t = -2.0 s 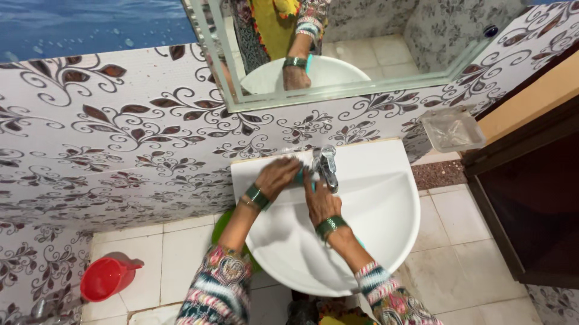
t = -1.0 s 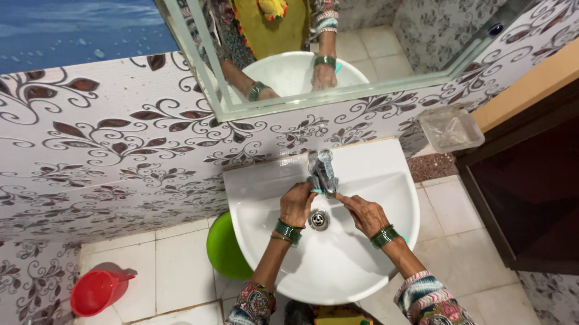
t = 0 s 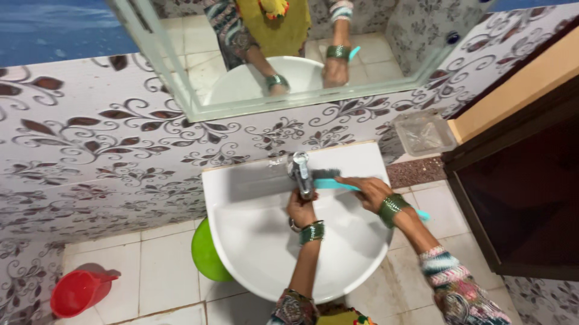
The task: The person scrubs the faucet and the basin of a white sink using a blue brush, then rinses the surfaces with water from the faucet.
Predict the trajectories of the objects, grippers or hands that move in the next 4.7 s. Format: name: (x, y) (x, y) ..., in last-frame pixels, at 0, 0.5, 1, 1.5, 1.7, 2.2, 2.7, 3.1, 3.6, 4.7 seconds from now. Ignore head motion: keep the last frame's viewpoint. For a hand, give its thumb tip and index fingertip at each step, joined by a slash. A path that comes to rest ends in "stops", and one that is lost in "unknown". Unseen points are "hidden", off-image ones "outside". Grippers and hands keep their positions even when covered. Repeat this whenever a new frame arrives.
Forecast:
turquoise scrub brush: (365, 191) (366, 176) (369, 175) (371, 181) (367, 181) (353, 191) (356, 176) (353, 181) (353, 183) (419, 190)
left hand: (309, 191)/(305, 187) (335, 196)/(336, 174) (329, 171)/(334, 167) (331, 162)/(327, 162) (332, 163)/(328, 161) (326, 160)/(325, 157) (321, 164)/(318, 158) (329, 162)/(318, 156) (334, 165)/(321, 162) (369, 169)/(372, 167)
right hand: (358, 194)/(336, 176) (360, 178)/(339, 164) (355, 175)/(346, 170) (353, 179)/(342, 173) (351, 179)/(341, 173) (337, 189)/(332, 179) (344, 177)/(327, 163) (338, 182)/(327, 167) (342, 181)/(332, 167) (404, 183)/(386, 166)

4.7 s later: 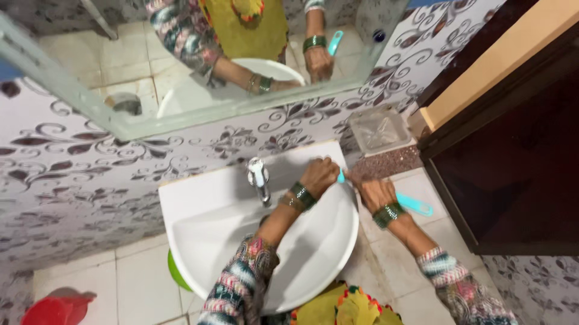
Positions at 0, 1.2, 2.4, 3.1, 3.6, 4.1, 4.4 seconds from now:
turquoise scrub brush: (376, 190) (379, 170) (344, 192) (324, 207) (310, 214) (287, 221) (269, 226)
left hand: (329, 172)/(331, 170) (328, 167)/(337, 157) (297, 213)/(300, 205) (273, 228)/(276, 214) (261, 225)/(257, 214) (242, 229)/(232, 217) (228, 233)/(219, 226)
right hand: (362, 185)/(344, 169) (370, 171)/(348, 152) (332, 193)/(306, 192) (316, 207)/(287, 205) (305, 214)/(280, 211) (284, 222)/(257, 219) (269, 227)/(243, 221)

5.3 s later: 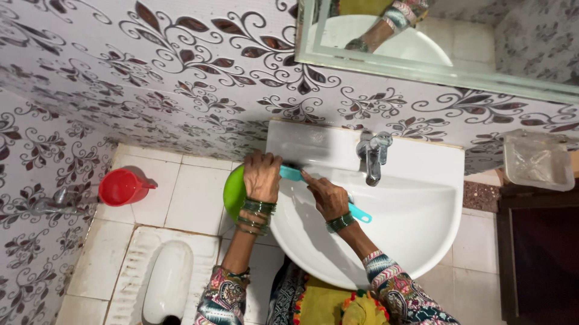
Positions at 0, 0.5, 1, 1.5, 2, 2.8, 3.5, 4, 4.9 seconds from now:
turquoise scrub brush: (320, 188) (329, 195) (353, 201) (386, 210) (372, 211) (456, 198) (492, 213) (484, 205) (463, 241)
left hand: (278, 176)/(279, 163) (283, 178)/(288, 173) (312, 185)/(315, 181) (344, 191)/(339, 189) (332, 184)/(328, 185) (410, 194)/(407, 196) (425, 211)/(421, 215) (425, 207)/(421, 210) (405, 234)/(401, 236)
right hand: (311, 190)/(305, 173) (315, 192)/(309, 174) (342, 203)/(330, 182) (382, 206)/(368, 192) (370, 208)/(358, 191) (444, 203)/(441, 196) (473, 217)/(462, 204) (464, 210)/(461, 208) (455, 241)/(439, 225)

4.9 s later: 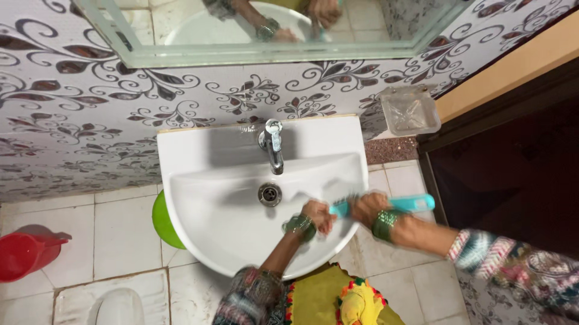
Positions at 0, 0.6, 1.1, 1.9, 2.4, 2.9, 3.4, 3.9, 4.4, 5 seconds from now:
turquoise scrub brush: (378, 206) (373, 229) (364, 232) (385, 201) (389, 209) (346, 240) (322, 251) (316, 259) (276, 272) (245, 252)
left hand: (333, 215)/(330, 217) (325, 225)/(318, 231) (313, 231)/(307, 233) (335, 208)/(329, 211) (337, 211)/(330, 215) (294, 246)/(291, 247) (267, 262)/(262, 262) (254, 269)/(251, 264) (225, 257)/(222, 247) (200, 222)/(201, 217)
right hand: (369, 210)/(352, 200) (355, 228)/(347, 212) (347, 233)/(340, 223) (367, 212)/(362, 205) (374, 218)/(359, 204) (340, 253)/(327, 248) (311, 266)/(291, 263) (301, 269)/(282, 265) (269, 275)/(251, 260) (242, 251)/(228, 235)

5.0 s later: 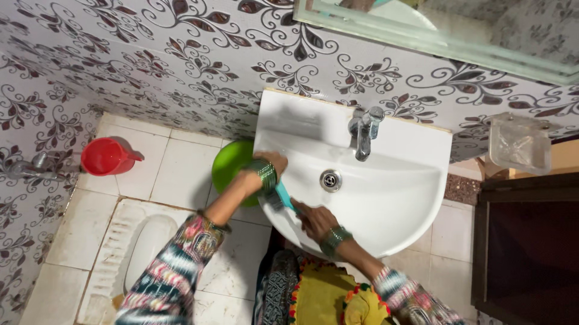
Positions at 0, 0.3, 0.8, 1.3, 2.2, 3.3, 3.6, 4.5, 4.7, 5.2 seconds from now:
turquoise scrub brush: (303, 218) (300, 201) (292, 188) (295, 198) (303, 188) (315, 138) (356, 132) (312, 98) (314, 119) (323, 121)
left hand: (274, 176)/(275, 172) (273, 155)/(275, 154) (271, 140)/(273, 140) (270, 152)/(269, 149) (265, 153)/(264, 146) (267, 106)/(268, 100) (289, 116)/(299, 105) (253, 96)/(258, 79) (255, 108)/(259, 97) (260, 110)/(267, 97)
right hand: (301, 216)/(293, 197) (293, 202)/(288, 183) (287, 185)/(286, 167) (285, 193)/(284, 172) (289, 186)/(285, 167) (307, 130)/(297, 109) (330, 120)/(319, 111) (299, 102)/(283, 88) (299, 115)/(283, 101) (302, 116)/(292, 102)

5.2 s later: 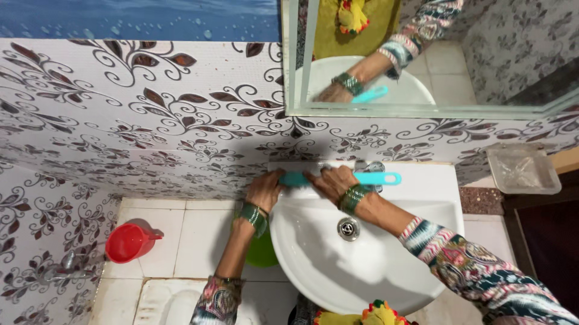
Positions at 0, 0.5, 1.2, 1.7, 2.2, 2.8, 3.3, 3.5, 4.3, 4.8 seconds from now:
turquoise scrub brush: (339, 179) (372, 185) (370, 199) (369, 219) (371, 227) (373, 215) (356, 185) (376, 154) (407, 157) (409, 160)
left hand: (278, 180)/(282, 167) (310, 181)/(313, 173) (314, 177)/(323, 169) (318, 176)/(330, 170) (328, 183)/(334, 176) (332, 173)/(343, 167) (313, 175)/(322, 163) (331, 172)/(330, 163) (353, 167)/(349, 156) (352, 168)/(353, 156)
right hand: (319, 179)/(306, 168) (356, 184)/(339, 177) (356, 196)/(346, 177) (352, 206)/(349, 184) (358, 211)/(354, 189) (360, 216)/(360, 185) (346, 186)/(345, 179) (359, 165)/(361, 162) (399, 159)/(383, 154) (411, 165)/(381, 158)

